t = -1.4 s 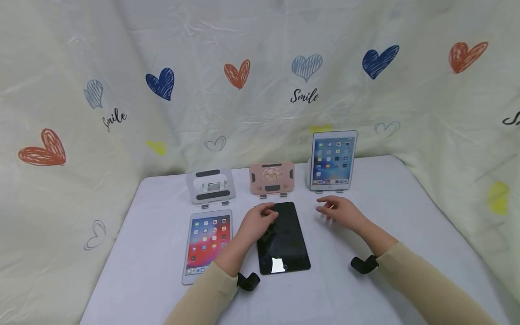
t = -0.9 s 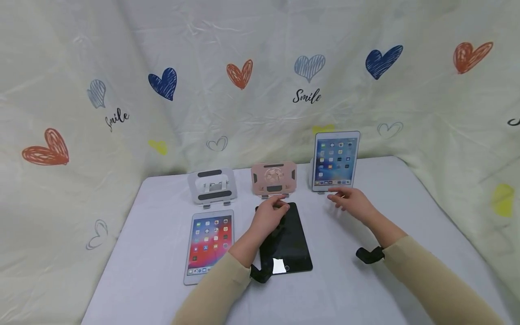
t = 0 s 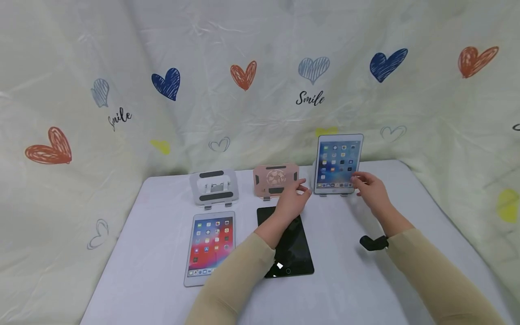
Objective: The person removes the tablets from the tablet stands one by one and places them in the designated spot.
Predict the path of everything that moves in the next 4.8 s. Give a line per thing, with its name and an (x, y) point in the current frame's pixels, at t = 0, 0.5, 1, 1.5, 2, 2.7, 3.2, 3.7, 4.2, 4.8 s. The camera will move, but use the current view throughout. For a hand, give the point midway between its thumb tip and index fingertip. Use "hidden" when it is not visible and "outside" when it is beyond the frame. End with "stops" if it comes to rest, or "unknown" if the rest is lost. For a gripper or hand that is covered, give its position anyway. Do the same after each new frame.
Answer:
white tablet with blue screen: (338, 163) (338, 163) (338, 163) (338, 163) (340, 164) (340, 166) (340, 166) (341, 166) (342, 170) (344, 180)
left hand: (316, 184) (324, 176) (327, 166) (328, 165) (327, 164) (324, 164) (325, 164) (325, 163) (327, 166) (328, 177)
right hand: (360, 174) (369, 165) (366, 162) (363, 160) (366, 162) (371, 163) (371, 163) (372, 162) (375, 166) (376, 175)

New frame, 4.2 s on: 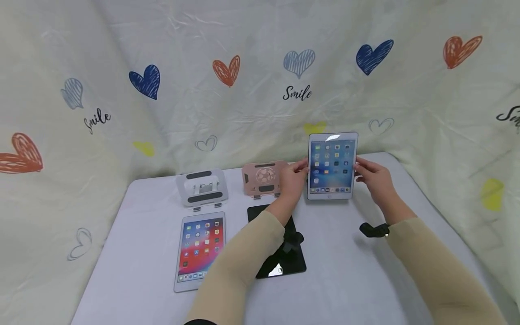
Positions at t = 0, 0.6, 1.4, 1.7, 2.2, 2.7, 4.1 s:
white tablet with blue screen: (331, 166) (333, 175) (334, 204) (338, 212) (344, 219) (346, 226) (346, 227)
left hand: (316, 163) (317, 173) (316, 200) (320, 207) (326, 215) (328, 223) (328, 230)
right hand: (364, 160) (365, 169) (361, 195) (364, 201) (369, 210) (370, 216) (370, 217)

